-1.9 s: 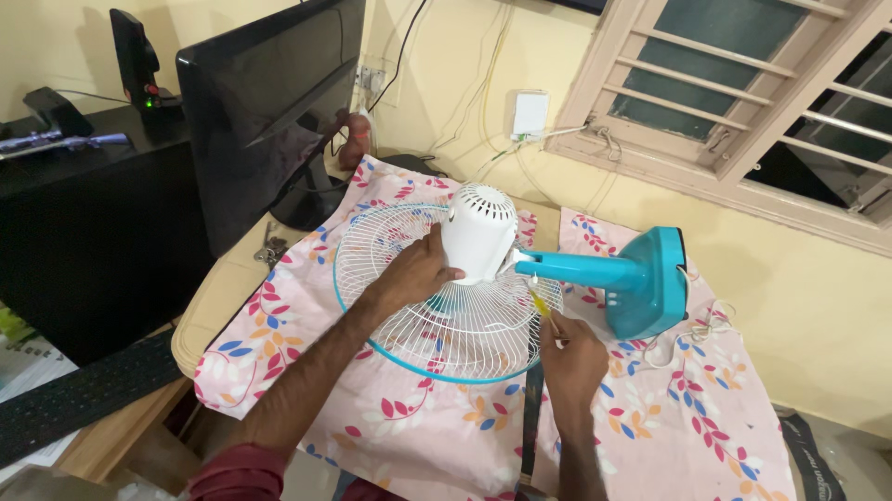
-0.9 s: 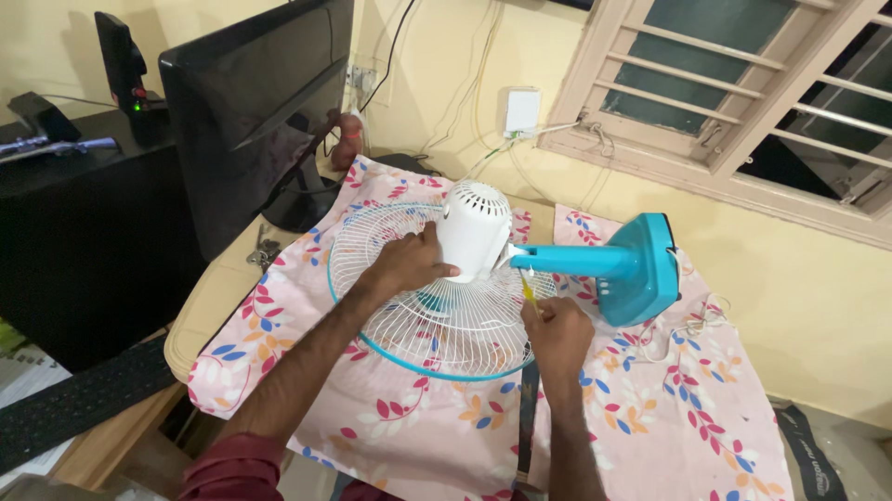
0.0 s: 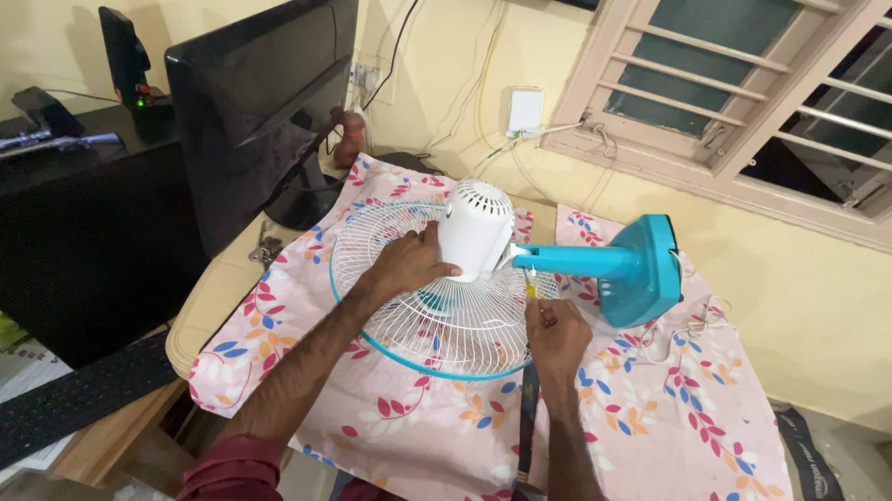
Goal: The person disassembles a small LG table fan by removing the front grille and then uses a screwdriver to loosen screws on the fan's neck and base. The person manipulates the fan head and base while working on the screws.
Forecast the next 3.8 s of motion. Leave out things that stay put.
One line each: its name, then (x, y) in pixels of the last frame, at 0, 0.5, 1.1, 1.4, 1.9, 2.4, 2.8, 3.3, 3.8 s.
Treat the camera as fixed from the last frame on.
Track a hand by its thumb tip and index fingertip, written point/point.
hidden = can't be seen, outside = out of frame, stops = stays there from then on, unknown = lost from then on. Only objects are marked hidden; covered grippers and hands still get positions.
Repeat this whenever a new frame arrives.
right hand: (532, 301)/(538, 306) (530, 296)/(534, 295) (526, 299)/(537, 294) (537, 294)/(538, 299) (534, 299)/(546, 290) (527, 293)/(536, 300) (534, 293)/(534, 299) (529, 287)/(551, 277) (532, 289)/(534, 298)

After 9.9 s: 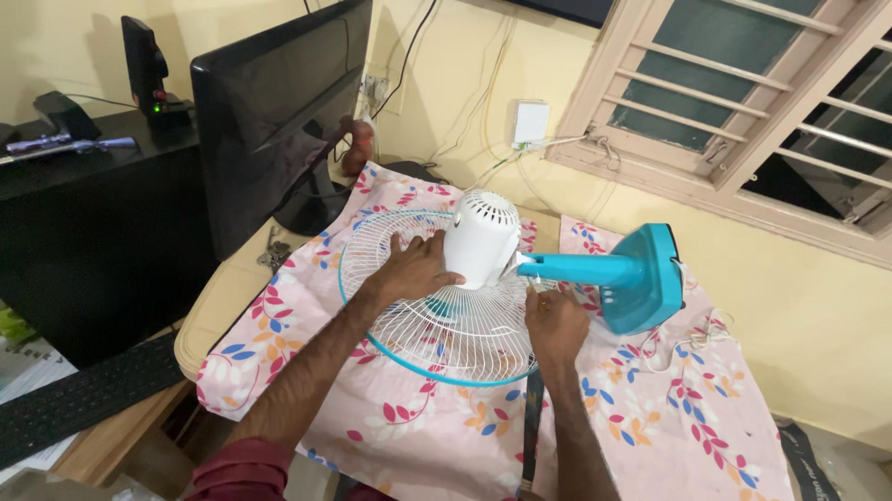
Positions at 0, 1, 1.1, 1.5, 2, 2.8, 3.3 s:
yellow-handled screwdriver: (532, 288) (544, 283) (542, 282) (555, 287) (549, 273) (549, 271) (539, 276)
right hand: (530, 289)/(540, 298) (538, 279)/(540, 296) (537, 288)/(543, 303) (531, 282)/(544, 287) (542, 270)/(544, 279) (520, 282)/(550, 282) (532, 282)/(542, 279)

